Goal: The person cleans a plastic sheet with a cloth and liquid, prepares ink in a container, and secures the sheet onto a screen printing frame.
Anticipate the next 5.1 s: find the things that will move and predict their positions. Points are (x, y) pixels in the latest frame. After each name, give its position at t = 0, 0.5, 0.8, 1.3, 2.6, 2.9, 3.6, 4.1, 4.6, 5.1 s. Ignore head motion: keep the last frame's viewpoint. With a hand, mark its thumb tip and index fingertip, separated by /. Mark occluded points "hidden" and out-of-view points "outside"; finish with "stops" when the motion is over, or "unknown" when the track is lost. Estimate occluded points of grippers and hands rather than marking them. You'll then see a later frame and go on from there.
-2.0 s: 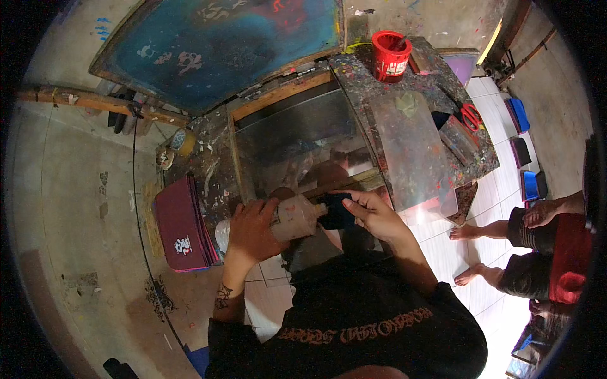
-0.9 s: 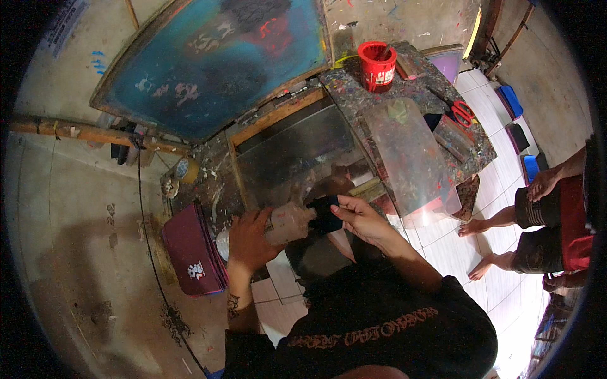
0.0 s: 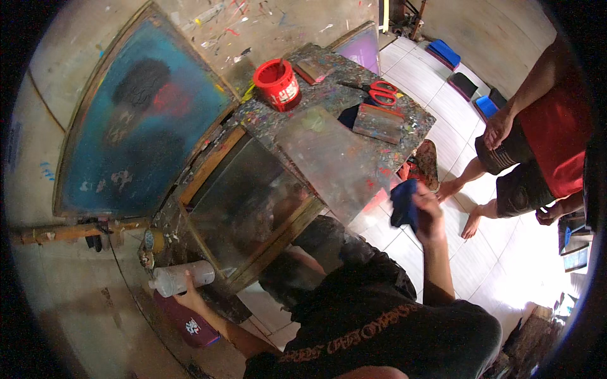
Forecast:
clear plastic sheet: (332, 163) (332, 163) (331, 170) (329, 179) (328, 181) (326, 180) (327, 181) (324, 183) stops
navy blue cloth: (403, 204) (402, 189) (412, 185) (358, 168) (361, 197) (358, 196) (357, 197) (362, 181) (358, 196) (350, 198)
left hand: (186, 274)/(170, 276) (356, 199)/(344, 165) (365, 194)/(350, 159) (359, 199)/(345, 168) (359, 207)/(345, 169) (360, 208)/(344, 167) (359, 206)/(341, 164) (359, 210)/(341, 165) stops
right hand: (416, 200)/(401, 188) (412, 185)/(406, 178) (418, 178)/(414, 173) (362, 172)/(360, 162) (374, 206)/(360, 194) (367, 203)/(355, 188) (364, 201)/(356, 189) (376, 198)/(366, 185) (370, 200)/(363, 184) (364, 204)/(353, 200)

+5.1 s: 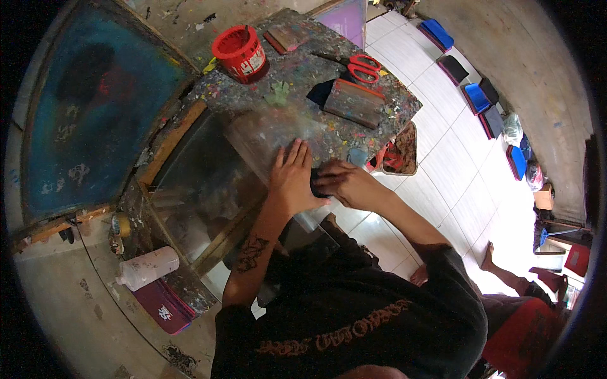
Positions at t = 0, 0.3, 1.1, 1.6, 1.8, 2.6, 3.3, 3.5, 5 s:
navy blue cloth: (318, 182) (318, 181) (320, 181) (326, 179) (324, 188) (329, 158) (290, 65) stops
right hand: (332, 191)/(320, 186) (334, 194)/(325, 190) (335, 188)/(325, 185) (341, 196)/(330, 194) (341, 199)/(331, 199) (343, 183)/(336, 174) (388, 149)/(387, 149) (357, 156)/(359, 150) (346, 186)/(325, 177)

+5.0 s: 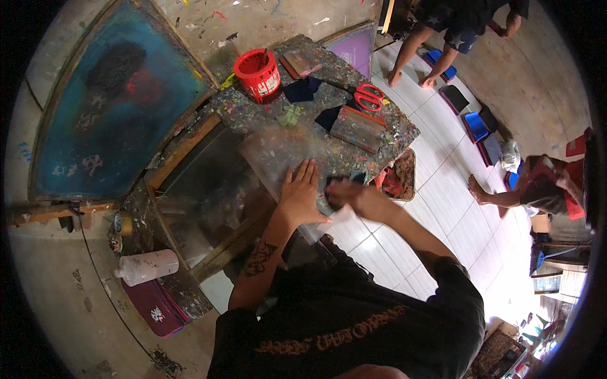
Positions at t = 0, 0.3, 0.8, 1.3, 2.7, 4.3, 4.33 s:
black cloth: (335, 192) (337, 194) (328, 194) (343, 178) (329, 206) (328, 185) (322, 194)
left hand: (325, 219)/(313, 165) (327, 223)/(314, 166) (326, 224)/(313, 165) (327, 222)/(314, 165) (325, 223)/(313, 165) (308, 224)/(297, 193) (308, 222)/(298, 193)
right hand: (346, 206)/(327, 197) (345, 202)/(327, 196) (349, 205)/(335, 202) (346, 187)/(339, 184) (342, 210)/(328, 204) (339, 206)/(334, 196) (334, 210)/(328, 201)

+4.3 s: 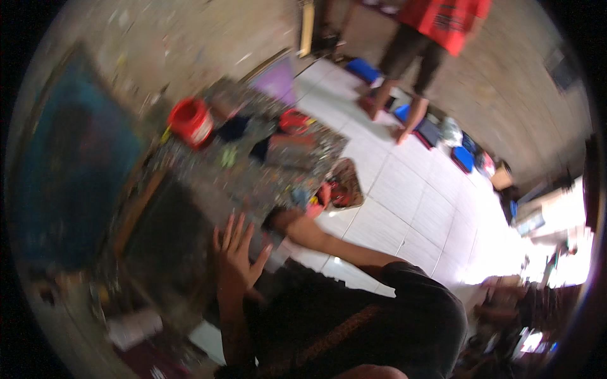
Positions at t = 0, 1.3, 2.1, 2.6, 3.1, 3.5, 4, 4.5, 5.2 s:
translucent plastic squeeze bottle: (134, 328) (134, 328) (134, 328) (134, 328) (132, 326) (140, 328) (198, 326) (197, 326) (193, 316)
clear plastic sheet: (239, 220) (215, 255) (195, 268) (213, 268) (207, 261) stops
black cloth: (273, 220) (273, 236) (238, 294) (259, 319) (242, 260) (242, 258) (233, 277) (230, 284) (226, 282)
left hand: (265, 247)/(249, 223) (201, 285)/(199, 289) (181, 294)/(188, 300) (192, 292)/(195, 298) (147, 323)/(133, 348) (151, 319)/(133, 328) (217, 337)/(180, 315) (218, 335)/(183, 309) (208, 330)/(176, 303)
right hand: (289, 232)/(281, 225) (276, 246)/(276, 240) (242, 301)/(235, 300) (266, 330)/(263, 330) (241, 248)/(232, 246) (242, 250)/(235, 247) (237, 273)/(227, 264) (234, 282)/(226, 278) (230, 285)/(225, 277)

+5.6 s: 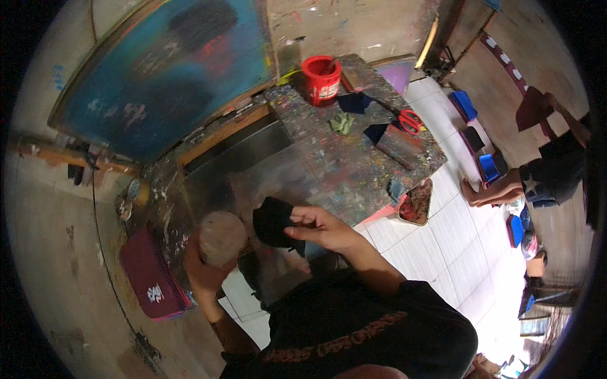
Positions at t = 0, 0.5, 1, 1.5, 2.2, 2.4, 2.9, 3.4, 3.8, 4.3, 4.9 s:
translucent plastic squeeze bottle: (221, 239) (168, 254) stops
clear plastic sheet: (283, 199) (283, 199) (283, 199) (282, 205) (282, 213) (281, 211) (283, 213) (284, 214) (284, 215) (280, 210) (276, 204)
black cloth: (275, 224) (316, 228) (312, 223) (278, 263) (273, 239) (288, 231) (297, 235) (296, 248) (293, 215) (289, 209) (284, 202)
left hand: (234, 255)/(202, 226) (183, 249)/(158, 254) (285, 271)/(255, 235) unknown
right hand: (288, 233)/(294, 230) (320, 229)/(320, 219) (313, 231)/(314, 223) (290, 263)/(281, 254) (288, 253)/(276, 248) (295, 250)/(285, 244) (306, 254)/(295, 245) (306, 252)/(291, 243) (305, 238)/(295, 227) (271, 218)/(267, 208) (294, 224)/(285, 213)

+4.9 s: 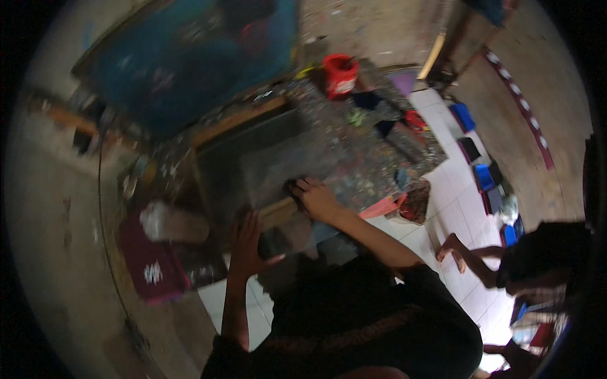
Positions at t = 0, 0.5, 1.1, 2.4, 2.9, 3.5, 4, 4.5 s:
clear plastic sheet: (287, 189) (296, 195) (304, 194) stops
navy blue cloth: (366, 99) (366, 99) (366, 99) (386, 85) (402, 107) (343, 149) (310, 177) (359, 142)
black cloth: (295, 189) (300, 221) (440, 184) hidden hidden (392, 93) stops
left hand: (282, 258)/(258, 219) (281, 255)/(259, 218) (276, 226)/(252, 196) (264, 230)/(245, 207) (377, 140)/(365, 107) (331, 144)/(345, 114) (312, 178)/(310, 173) (311, 195)/(293, 163)
right hand: (304, 211)/(296, 199) (314, 229)/(299, 216) (451, 186)/(450, 178) (399, 69)/(389, 70) (395, 85)/(394, 74) (337, 155)/(329, 148) (342, 174)/(311, 152) (372, 138)/(367, 131)

